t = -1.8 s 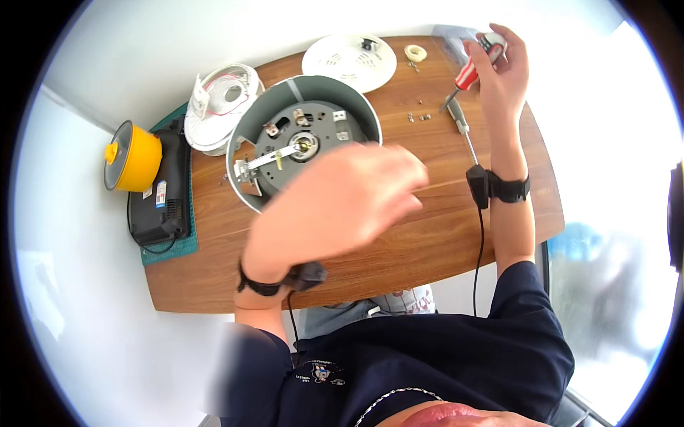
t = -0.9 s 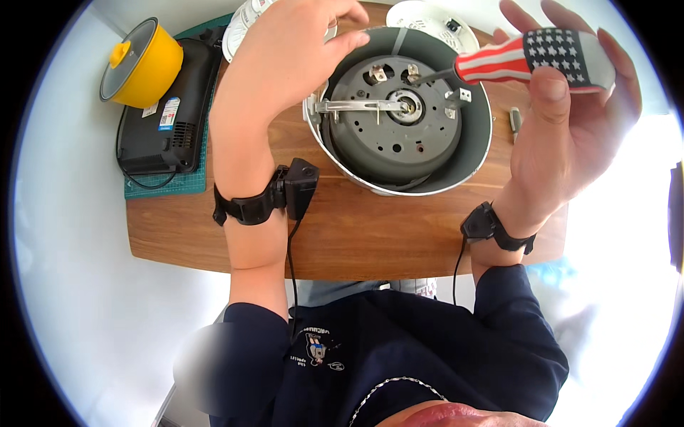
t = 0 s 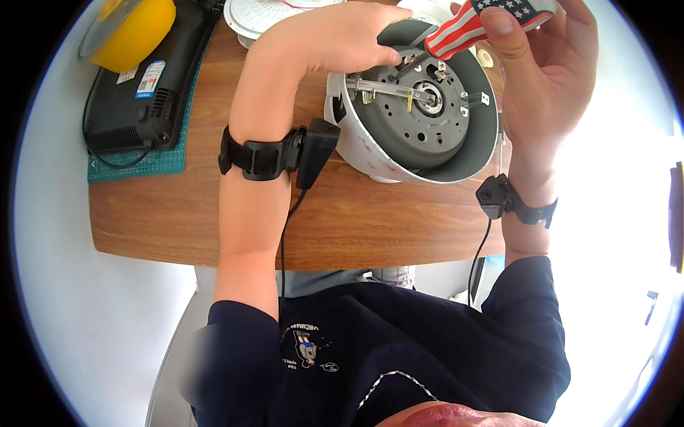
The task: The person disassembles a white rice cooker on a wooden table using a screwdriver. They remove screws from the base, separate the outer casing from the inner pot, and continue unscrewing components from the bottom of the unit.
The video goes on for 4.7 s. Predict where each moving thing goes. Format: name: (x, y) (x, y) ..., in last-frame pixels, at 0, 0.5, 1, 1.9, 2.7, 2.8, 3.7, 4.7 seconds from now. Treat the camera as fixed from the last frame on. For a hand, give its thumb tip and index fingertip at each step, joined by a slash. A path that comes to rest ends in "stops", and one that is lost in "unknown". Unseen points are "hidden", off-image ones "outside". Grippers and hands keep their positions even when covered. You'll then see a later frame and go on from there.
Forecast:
white floral rice cooker body: (414, 104) (409, 103) (408, 105) (422, 100) (433, 61) (432, 59) (456, 112) (450, 107)
stars-and-stripes handled screwdriver: (457, 33) (458, 37) (460, 39) (463, 44) (442, 91) (434, 93) (391, 176) (398, 159)
left hand: (402, 59)/(422, 34) (400, 64)/(414, 33) (408, 68)/(424, 35) (393, 41)/(397, 30) (355, 4)/outside (357, 8)/outside (381, 69)/(427, 45) (366, 64)/(413, 39)

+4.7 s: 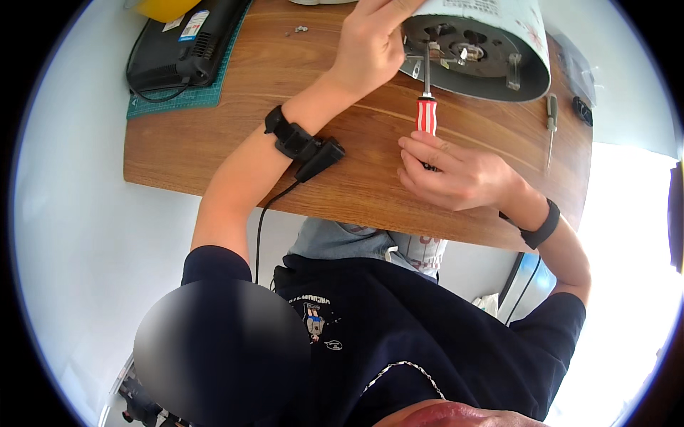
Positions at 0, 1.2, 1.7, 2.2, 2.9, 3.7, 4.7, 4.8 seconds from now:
white floral rice cooker body: (476, 37) (470, 35) (443, 34) (437, 29) (443, 50) (418, 38) (426, 42) (423, 43)
stars-and-stripes handled screwdriver: (426, 117) (461, 125) (512, 131) (512, 120) (511, 134) (517, 136) (512, 135) (510, 136)
left hand: (391, 7)/outside outside outside (395, 9)/outside (405, 33)/(409, 18) (364, 32)/(376, 17) (376, 46)/(385, 19) (373, 49)/(383, 22)
right hand: (426, 166)/(417, 162) (466, 171)/(466, 173) (518, 162)/(515, 159) (530, 135)/(532, 124) (534, 145)/(531, 132) (535, 152)/(538, 133) (540, 146)/(531, 131) (540, 146)/(530, 133)

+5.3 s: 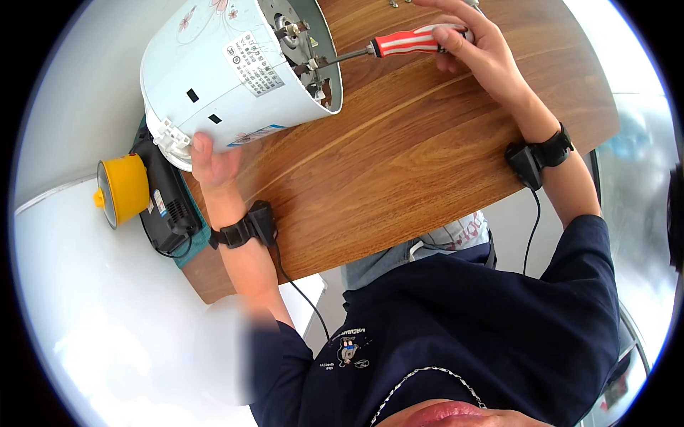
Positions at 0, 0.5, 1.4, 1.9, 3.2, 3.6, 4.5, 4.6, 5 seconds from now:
right hand: (434, 31)/(418, 3) (436, 13)/outside (445, 42)/outside (445, 28)/outside (448, 28)/(425, 21) (438, 38)/(419, 17) (452, 20)/(428, 17) (457, 15)/(430, 7) (446, 30)/(434, 13)

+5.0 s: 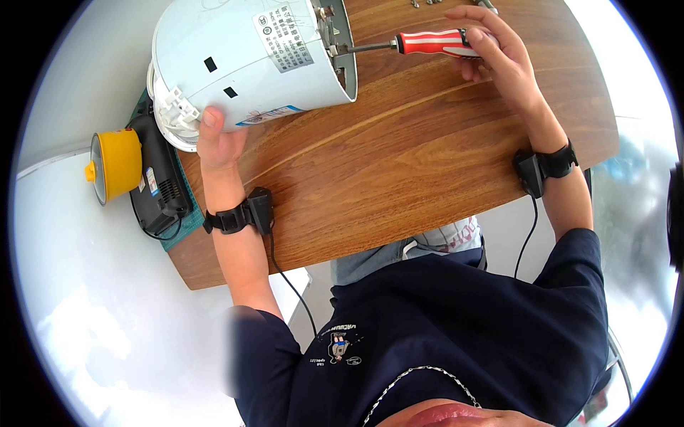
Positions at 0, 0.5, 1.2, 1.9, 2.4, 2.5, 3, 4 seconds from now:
white floral rice cooker body: (252, 56) (252, 55) (255, 48) (256, 36) stops
stars-and-stripes handled screwdriver: (426, 43) (427, 43) (440, 40) (423, 43) (419, 41) (424, 38) (423, 41) (437, 46)
left hand: (203, 115)/(218, 66) (201, 115)/(216, 65) (208, 112)/(220, 65) (194, 117)/(202, 68) (201, 116)/(211, 66) stops
right hand: (465, 36)/(454, 18) (461, 43)/(452, 13) (476, 50)/(463, 26) (462, 51)/(447, 31) (466, 30)/(442, 20) (465, 31)/(444, 9) (458, 40)/(443, 2) (470, 47)/(459, 37)

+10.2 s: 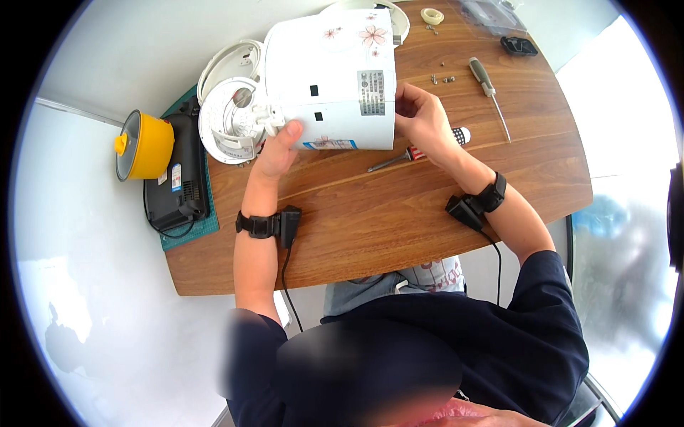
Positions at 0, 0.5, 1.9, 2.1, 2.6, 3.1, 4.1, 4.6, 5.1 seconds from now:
right hand: (383, 116)/(383, 107) (384, 118)/(383, 111) (386, 121)/(387, 95) stops

